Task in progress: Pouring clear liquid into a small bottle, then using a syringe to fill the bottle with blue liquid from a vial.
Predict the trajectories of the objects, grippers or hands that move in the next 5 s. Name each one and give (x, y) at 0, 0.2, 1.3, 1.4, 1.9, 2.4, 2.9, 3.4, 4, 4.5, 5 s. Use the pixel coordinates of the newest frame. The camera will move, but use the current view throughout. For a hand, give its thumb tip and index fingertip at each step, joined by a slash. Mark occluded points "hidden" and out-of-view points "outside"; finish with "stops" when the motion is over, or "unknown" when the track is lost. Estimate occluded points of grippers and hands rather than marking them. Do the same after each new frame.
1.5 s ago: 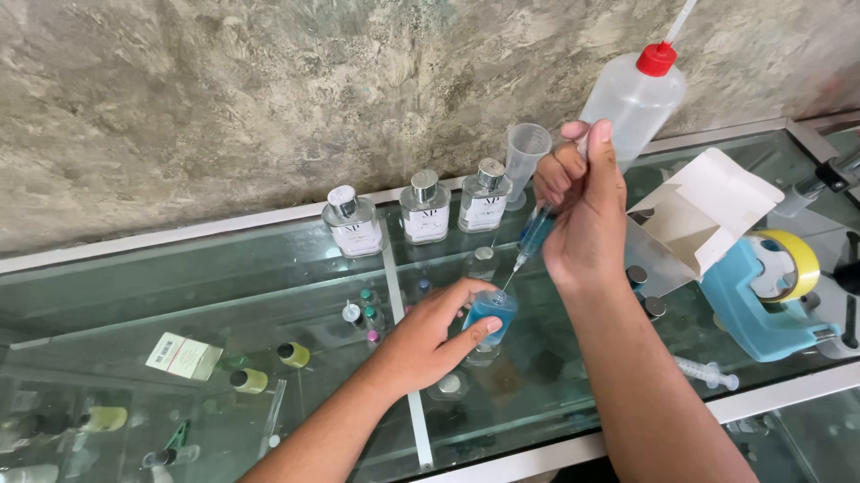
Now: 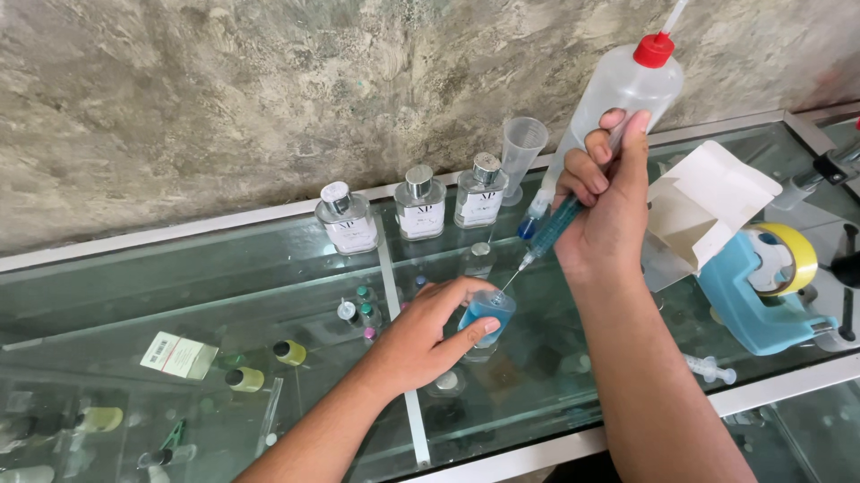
clear plastic syringe with needle: (570, 208) (567, 205) (560, 201) (560, 201) (561, 201) (563, 210) (559, 214) (559, 213) (554, 214) stops
right hand: (648, 117)/(609, 119) (644, 117)/(600, 110) (632, 120)/(601, 122) (635, 120)/(602, 124) (659, 120)/(605, 115) (645, 123)/(597, 160) (630, 131)/(595, 162) (623, 134)/(593, 164) (622, 136)/(595, 162) (616, 139)/(592, 159) (616, 142)/(593, 157)

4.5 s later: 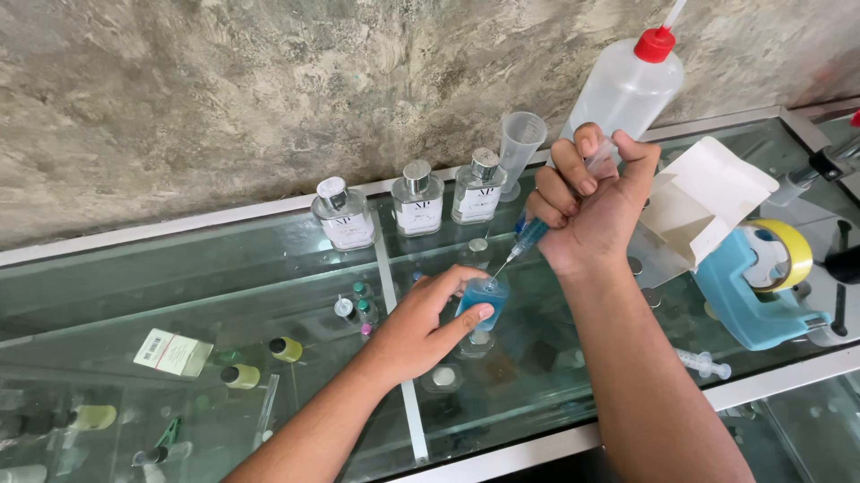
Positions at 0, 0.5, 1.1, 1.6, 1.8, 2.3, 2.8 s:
right hand: (617, 134)/(593, 154) (617, 138)/(593, 153) (608, 143)/(588, 149) (604, 150)/(589, 147) (600, 152)/(588, 147) (599, 159)/(590, 143) (592, 161)/(596, 142)

